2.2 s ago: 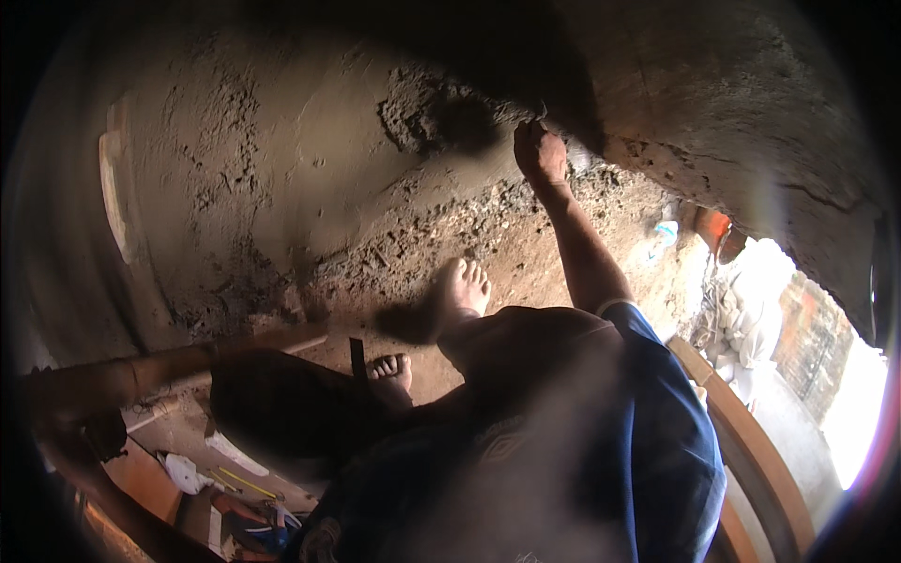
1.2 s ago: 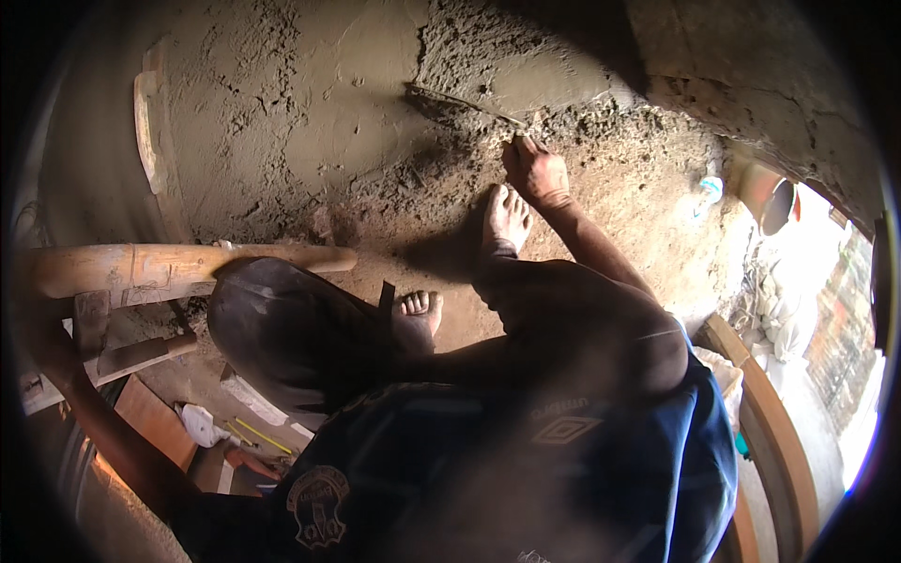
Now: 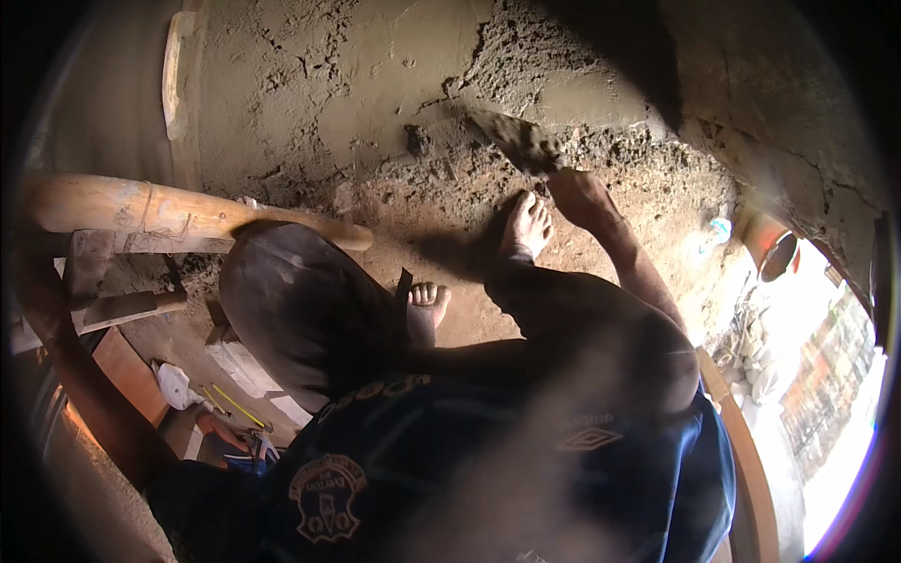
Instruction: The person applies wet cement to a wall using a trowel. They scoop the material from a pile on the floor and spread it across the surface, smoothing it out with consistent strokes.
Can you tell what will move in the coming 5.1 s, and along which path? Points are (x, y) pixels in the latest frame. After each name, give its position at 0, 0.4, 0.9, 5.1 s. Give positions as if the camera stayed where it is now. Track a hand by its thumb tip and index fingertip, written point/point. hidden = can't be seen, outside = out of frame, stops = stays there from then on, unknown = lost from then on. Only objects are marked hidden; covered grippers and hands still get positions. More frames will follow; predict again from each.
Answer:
pointed steel trowel with orange handle: (524, 144) (494, 163) (500, 105) (477, 137)
right hand: (548, 189)/(551, 191) (504, 203)/(504, 206) (527, 118)/(529, 137) (520, 177)/(524, 177)

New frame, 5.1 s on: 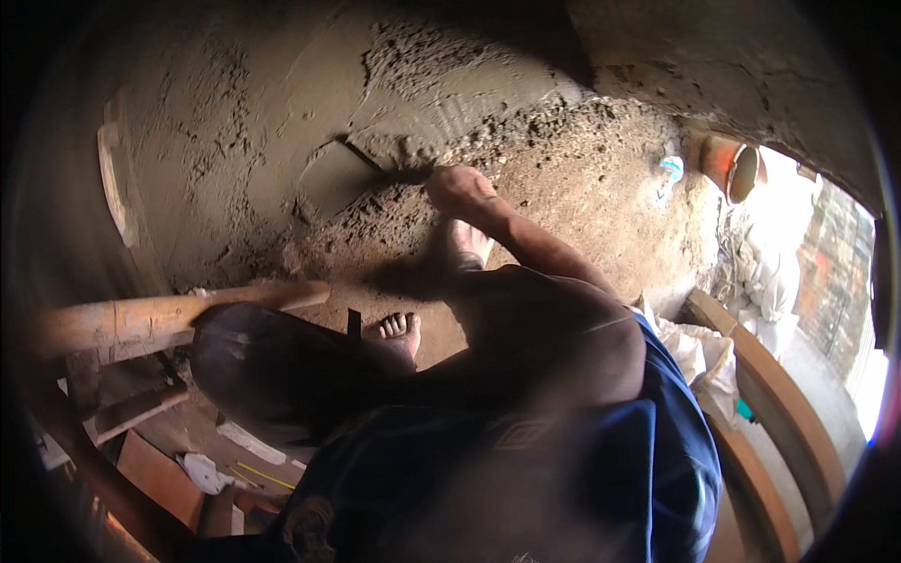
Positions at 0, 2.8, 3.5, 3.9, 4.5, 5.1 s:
pointed steel trowel with orange handle: (398, 160) (412, 96) (401, 52) (484, 27) (352, 45) (514, 5)
right hand: (451, 186)/(455, 184) (455, 117)/(468, 125) (423, 61)/(428, 74) (480, 15)/(472, 19) (377, 58)/(387, 70) (512, 2)/(508, 10)

